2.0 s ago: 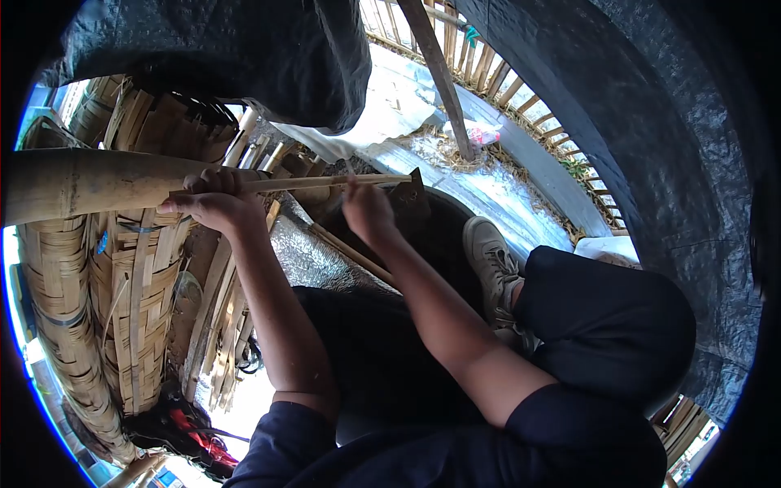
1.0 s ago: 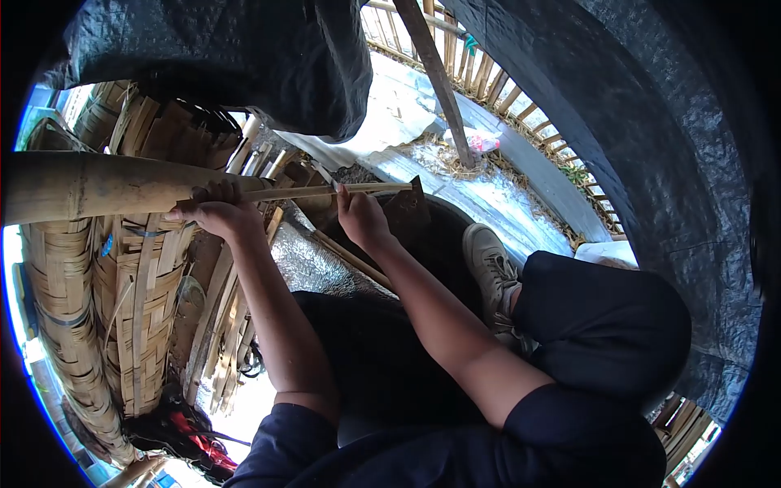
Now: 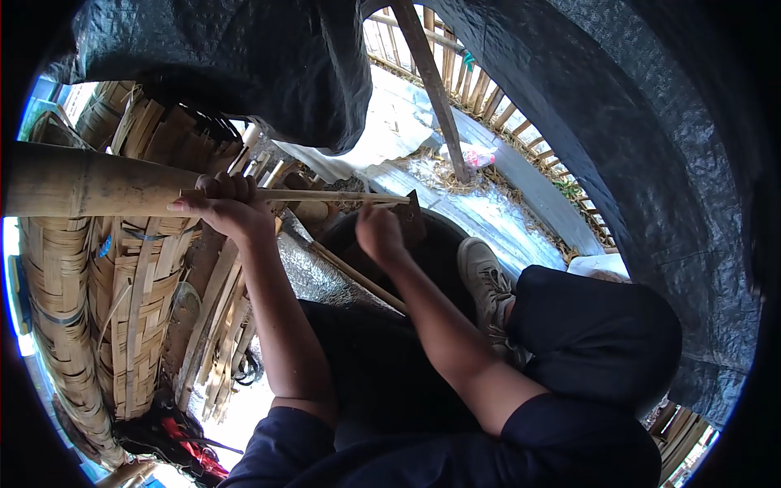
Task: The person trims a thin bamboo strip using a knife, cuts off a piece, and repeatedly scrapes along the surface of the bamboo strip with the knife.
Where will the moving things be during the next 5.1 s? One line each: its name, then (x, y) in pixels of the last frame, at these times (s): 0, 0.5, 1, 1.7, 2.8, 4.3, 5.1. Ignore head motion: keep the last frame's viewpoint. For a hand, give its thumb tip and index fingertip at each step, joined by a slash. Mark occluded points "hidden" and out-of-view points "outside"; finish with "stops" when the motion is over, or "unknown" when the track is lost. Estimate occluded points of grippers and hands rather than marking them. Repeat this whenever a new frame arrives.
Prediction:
small knife with green handle: (367, 200) (340, 193) (385, 201) (352, 198) (354, 204) (364, 206) (367, 200)
left hand: (170, 207)/(218, 201) (170, 217)/(213, 210) (170, 217)/(211, 207) (170, 213)/(214, 205) (170, 213)/(214, 207) (174, 209)/(234, 197) (172, 206)/(224, 201)
right hand: (367, 201)/(374, 218) (344, 202)/(350, 226) (385, 201)/(385, 224) (355, 205)/(362, 226) (353, 211)/(356, 224) (365, 210)/(369, 226) (368, 209)/(373, 225)

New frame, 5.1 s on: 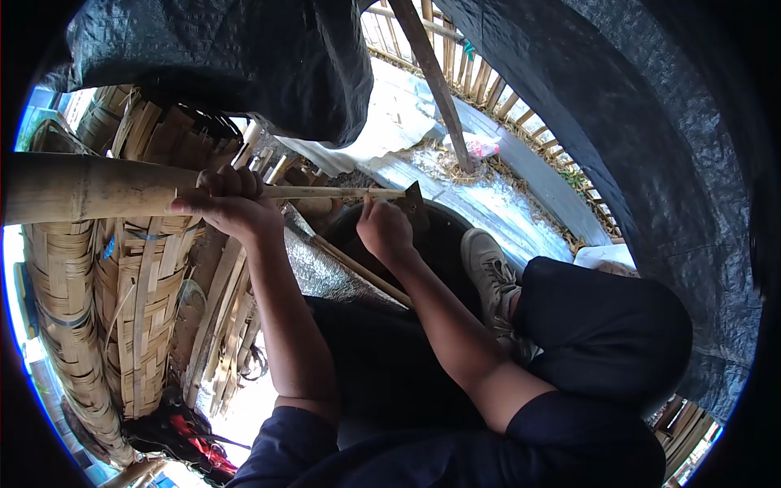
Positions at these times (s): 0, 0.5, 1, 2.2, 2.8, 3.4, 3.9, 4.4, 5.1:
small knife with green handle: (367, 193) (366, 200) (387, 199) (371, 194) (384, 194) (394, 199) (408, 208) (411, 194) (428, 231)
left hand: (168, 206)/(221, 199) (169, 206)/(222, 197) (167, 208)/(220, 201) (166, 210)/(217, 202) (165, 210)/(216, 203) (168, 209)/(221, 199) (167, 208)/(220, 197) (166, 208)/(219, 197) (146, 239)/(192, 221)
right hand: (368, 201)/(374, 217) (364, 201)/(367, 216) (386, 202)/(391, 220) (373, 198)/(380, 212) (383, 197)/(388, 216) (393, 201)/(400, 218) (406, 209)/(412, 226) (416, 200)/(420, 217) (434, 227)/(440, 244)

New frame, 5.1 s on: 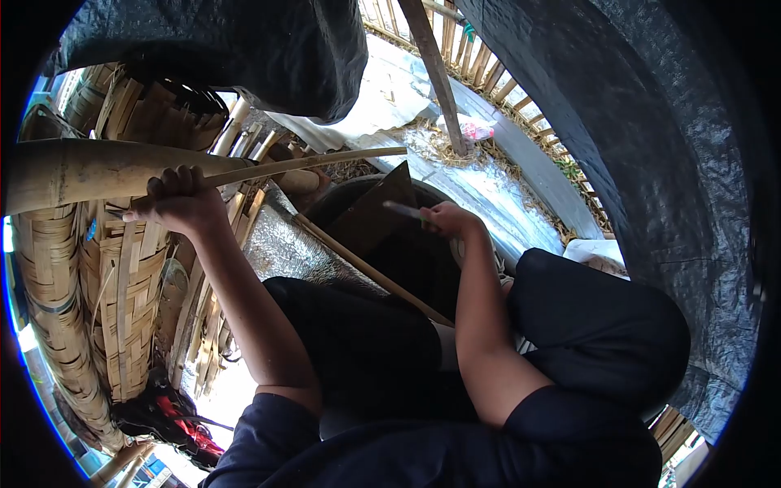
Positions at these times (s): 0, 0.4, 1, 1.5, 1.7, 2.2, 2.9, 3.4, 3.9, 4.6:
small knife with green handle: (415, 213) (399, 227) (444, 176) (348, 181) (317, 180) (310, 179) (372, 180) (338, 185) (334, 178) (368, 185)
left hand: (122, 223)/(167, 202) (129, 215)/(172, 198) (134, 189)/(185, 184) (141, 189)/(191, 184) (141, 184)/(193, 179) (140, 179)/(195, 173) (137, 181)/(189, 175) (141, 185)/(185, 180) (140, 175)/(194, 172) (139, 173)/(194, 172)
right hand: (421, 210)/(427, 228) (403, 231)/(410, 240) (435, 182)/(445, 181) (340, 194)/(347, 192) (317, 203)/(327, 198) (308, 206)/(318, 196) (366, 198)/(371, 192) (335, 204)/(343, 199) (332, 204)/(339, 196) (359, 206)/(365, 196)

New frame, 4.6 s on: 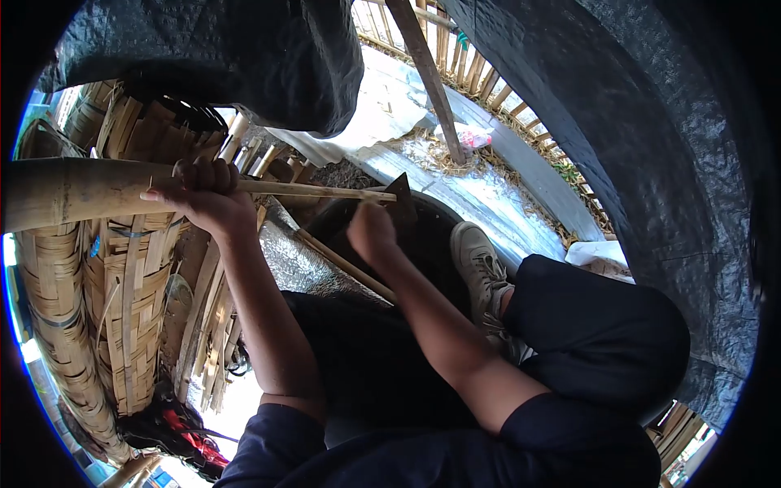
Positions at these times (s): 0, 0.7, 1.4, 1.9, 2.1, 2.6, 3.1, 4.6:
small knife with green handle: (367, 199) (387, 200) (388, 206) (399, 216) (397, 190) (375, 214) (428, 178) (391, 190)
left hand: (141, 194)/(195, 192) (141, 200)/(193, 196) (144, 200)/(196, 194) (144, 198)/(196, 197) (137, 212)/(193, 201) (176, 194)/(230, 191) (161, 211)/(214, 196) (158, 213)/(209, 196)
right hand: (359, 220)/(365, 209) (382, 219)/(389, 213) (385, 232)/(394, 224) (394, 233)/(401, 225) (396, 211)/(403, 204) (379, 224)/(385, 221) (425, 196)/(434, 191) (393, 209)/(399, 206)

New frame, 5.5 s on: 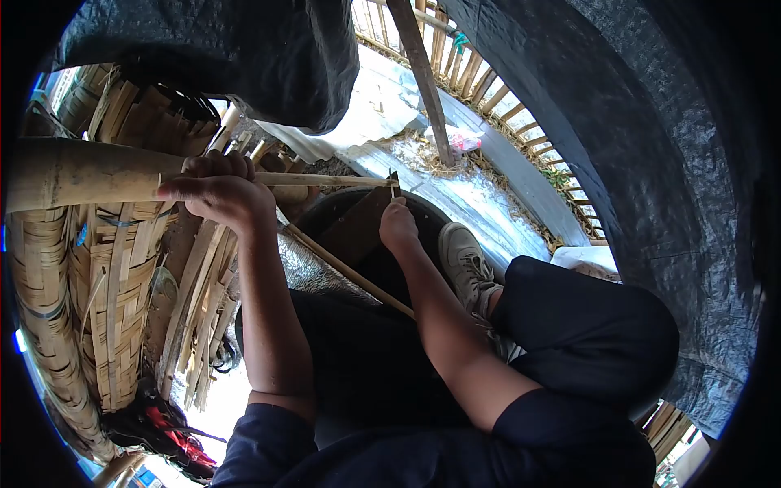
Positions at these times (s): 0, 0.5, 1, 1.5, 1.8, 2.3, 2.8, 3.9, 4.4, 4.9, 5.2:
thin bamboo strip: (283, 178) (279, 178) (279, 179) (266, 186) (258, 190) (247, 193) (248, 192) (254, 184) (254, 186) (266, 196) (257, 185)
small knife with green handle: (393, 196) (400, 186) (375, 191) (379, 188) (381, 192) (390, 192) (403, 205) (401, 196) (399, 190) (407, 215) (422, 195)
left hand: (157, 196)/(213, 179) (154, 196)/(211, 180) (151, 194)/(204, 178) (150, 191)/(202, 179) (153, 189)/(206, 182) (151, 185)/(205, 178) (150, 183)/(205, 178) (151, 176)/(208, 175) (152, 177)/(210, 174) (157, 172)/(214, 171) (153, 180)/(204, 175)
right hand: (390, 214)/(399, 207) (398, 197)/(408, 194) (375, 202)/(381, 203) (382, 212)/(386, 209) (382, 207)/(388, 206) (390, 212)/(400, 209) (399, 209)/(408, 211) (399, 200)/(406, 203) (398, 197)/(406, 200) (404, 219)/(412, 223) (417, 201)/(425, 202)

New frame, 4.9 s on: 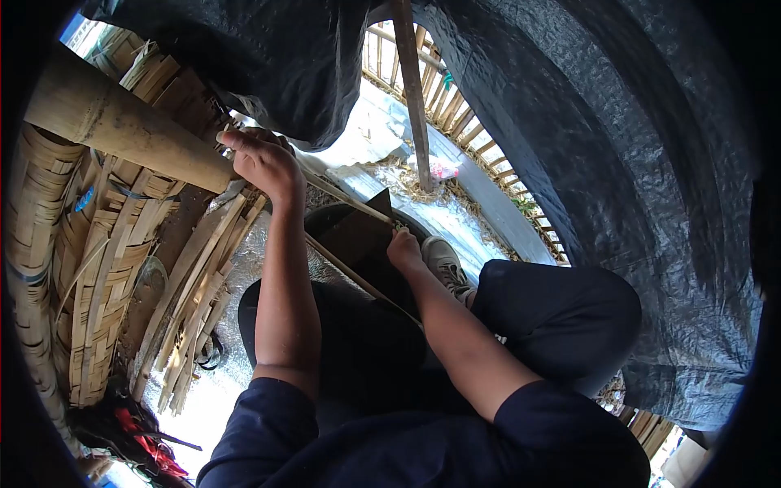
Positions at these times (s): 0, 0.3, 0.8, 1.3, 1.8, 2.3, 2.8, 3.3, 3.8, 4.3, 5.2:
thin bamboo strip: (312, 179) (304, 169) (306, 163) (315, 169) (334, 168) (312, 158) (292, 182) (296, 195) (312, 188) (335, 168) (324, 157)
small knife with green handle: (397, 227) (411, 209) (409, 194) (397, 210) (396, 212) (418, 201) (387, 207) (381, 214) (408, 190) (408, 201) (395, 204)
left hand: (220, 137)/(265, 152) (209, 145)/(255, 154) (211, 150)/(259, 153) (227, 142)/(271, 153) (256, 137)/(293, 154) (222, 151)/(271, 155) (187, 166)/(237, 169) (193, 184)/(251, 198) (192, 191)/(257, 199) (221, 160)/(280, 173) (220, 132)/(274, 144)
right hand: (394, 229)/(400, 234) (408, 214)/(413, 216) (406, 198)/(409, 202) (399, 217)/(403, 220) (400, 223)/(402, 220) (417, 211)/(420, 209) (396, 200)/(401, 209) (381, 218)/(383, 225) (412, 191)/(406, 203) (412, 194)/(408, 206) (395, 204)/(400, 212)

